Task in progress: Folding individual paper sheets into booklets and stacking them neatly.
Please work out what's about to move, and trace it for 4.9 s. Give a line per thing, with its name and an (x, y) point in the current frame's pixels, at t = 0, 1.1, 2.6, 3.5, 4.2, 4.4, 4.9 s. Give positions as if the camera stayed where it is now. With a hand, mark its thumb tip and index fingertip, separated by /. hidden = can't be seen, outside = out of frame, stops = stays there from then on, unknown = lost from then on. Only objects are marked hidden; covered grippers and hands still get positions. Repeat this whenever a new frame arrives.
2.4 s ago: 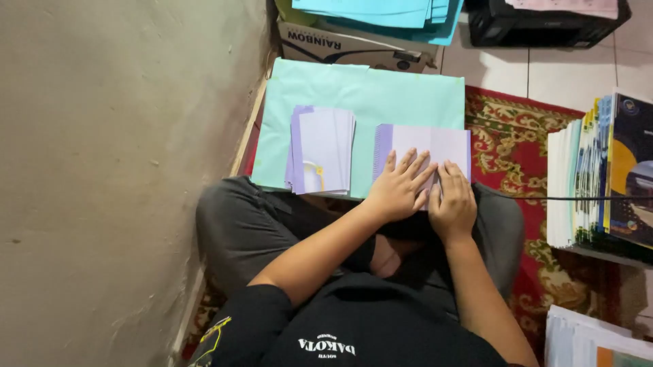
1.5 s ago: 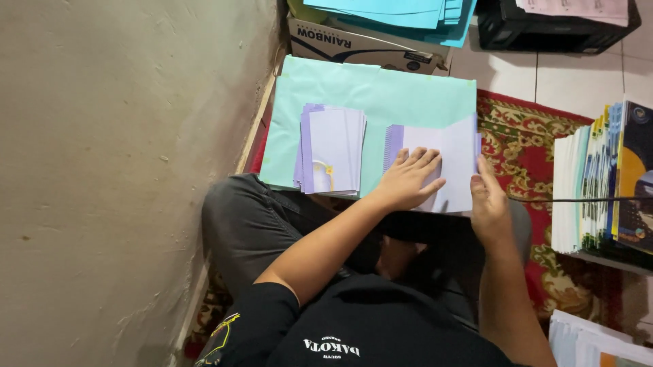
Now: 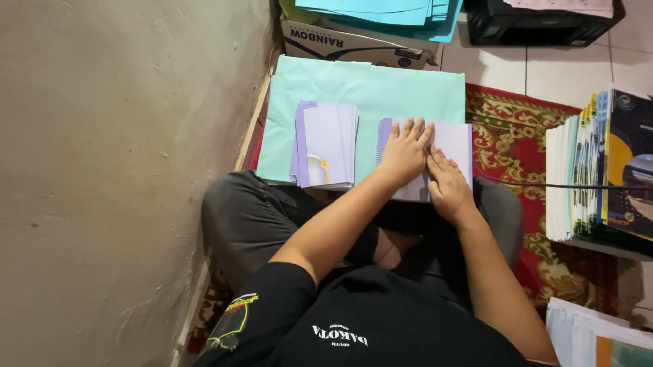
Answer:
right hand: (432, 182)/(426, 155) (431, 173)/(429, 141) (430, 175)/(428, 147) (428, 179)/(427, 150) (430, 178)/(431, 149) (431, 163)/(431, 135) (430, 184)/(431, 156)

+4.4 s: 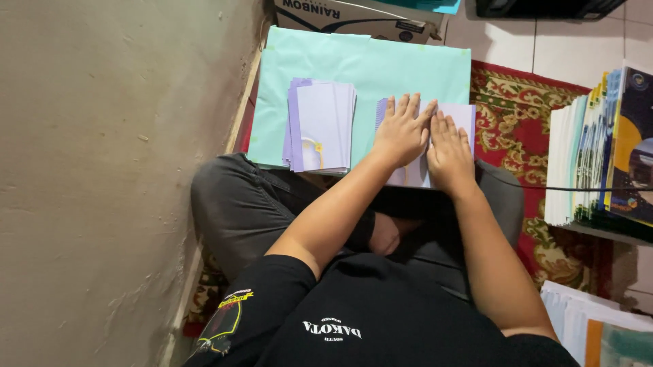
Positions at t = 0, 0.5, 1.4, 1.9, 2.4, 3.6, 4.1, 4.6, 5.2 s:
lavender printed paper sheet: (409, 145) (410, 144) (407, 145) (409, 147) (427, 150) (315, 132) (309, 131) stops
left hand: (425, 132)/(434, 103) (426, 132)/(435, 102) (424, 126)/(423, 100) (424, 129)/(424, 102) (428, 202)/(442, 171) (325, 179)/(333, 169) (427, 158)/(434, 131) (437, 163)/(437, 129) (440, 140)/(433, 127)
right hand: (432, 148)/(433, 118) (430, 171)/(432, 141) (432, 150)/(427, 120) (431, 151)/(430, 119) (448, 139)/(451, 111) (436, 138)/(434, 122) (444, 138)/(446, 126) (464, 148)/(485, 134) (447, 151)/(442, 130)

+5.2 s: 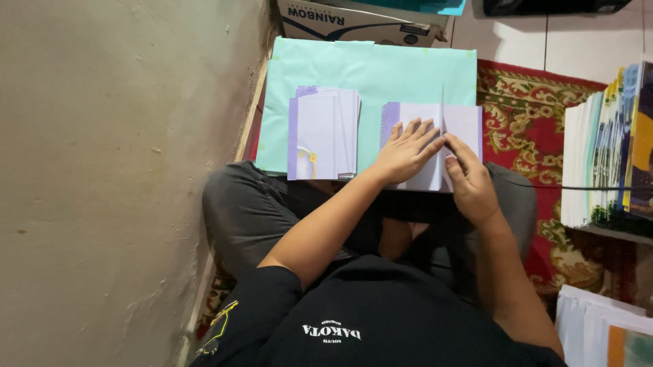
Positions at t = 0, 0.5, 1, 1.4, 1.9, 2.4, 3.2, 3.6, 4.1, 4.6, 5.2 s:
lavender printed paper sheet: (436, 146) (423, 145) (415, 150) stops
left hand: (443, 144)/(437, 131) (429, 149)/(428, 127) (430, 154)/(435, 124) (433, 135)/(440, 107) (430, 131)/(428, 104) (429, 131)/(428, 104) stops
right hand: (449, 156)/(444, 135) (441, 158)/(449, 129) (438, 168)/(433, 137) (439, 157)/(437, 127) (438, 163)/(434, 133) (439, 155)/(433, 124) (436, 148)/(435, 118) (437, 141)/(436, 111) (437, 140)/(437, 110) (434, 156)/(435, 127) (435, 142)/(435, 111)

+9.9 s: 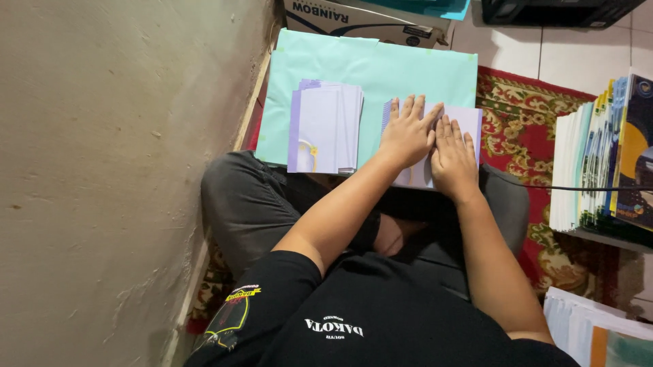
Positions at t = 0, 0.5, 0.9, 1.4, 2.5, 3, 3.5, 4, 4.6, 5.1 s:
right hand: (435, 150)/(438, 122) (437, 142)/(437, 114) (436, 164)/(438, 135) (435, 141)/(437, 114) (435, 165)/(438, 137) (435, 155)/(439, 126) (435, 155)/(440, 125) (435, 168)/(439, 139) (438, 154)/(440, 125) (435, 159)/(439, 131)

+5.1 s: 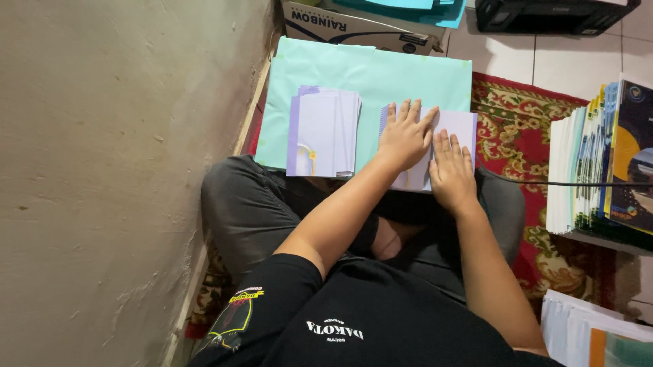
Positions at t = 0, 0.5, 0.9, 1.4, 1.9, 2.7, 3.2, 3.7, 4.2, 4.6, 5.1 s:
lavender printed paper sheet: (411, 150) (411, 150) (412, 151) (426, 150) (420, 150) (325, 132) stops
lavender printed paper sheet: hidden hidden hidden hidden hidden (429, 149) (434, 150) (436, 149) (438, 149) (444, 145) (419, 148)
left hand: (431, 131)/(436, 109) (430, 131)/(435, 109) (432, 140)/(435, 117) (433, 180)/(440, 156) (405, 187)/(429, 167) (332, 181)/(344, 155) (428, 163)/(438, 141) (434, 172)/(440, 140) (435, 172)/(440, 141) (442, 160)/(436, 141) (423, 151)/(419, 114)
right hand: (432, 163)/(435, 136) (434, 143)/(435, 115) (433, 170)/(436, 142) (449, 154)/(442, 135) (447, 153)/(442, 134) (449, 154)/(441, 135) (446, 154)/(442, 136) (456, 155)/(465, 141) (467, 156)/(487, 137) (466, 162)/(453, 143) (432, 172)/(436, 146)

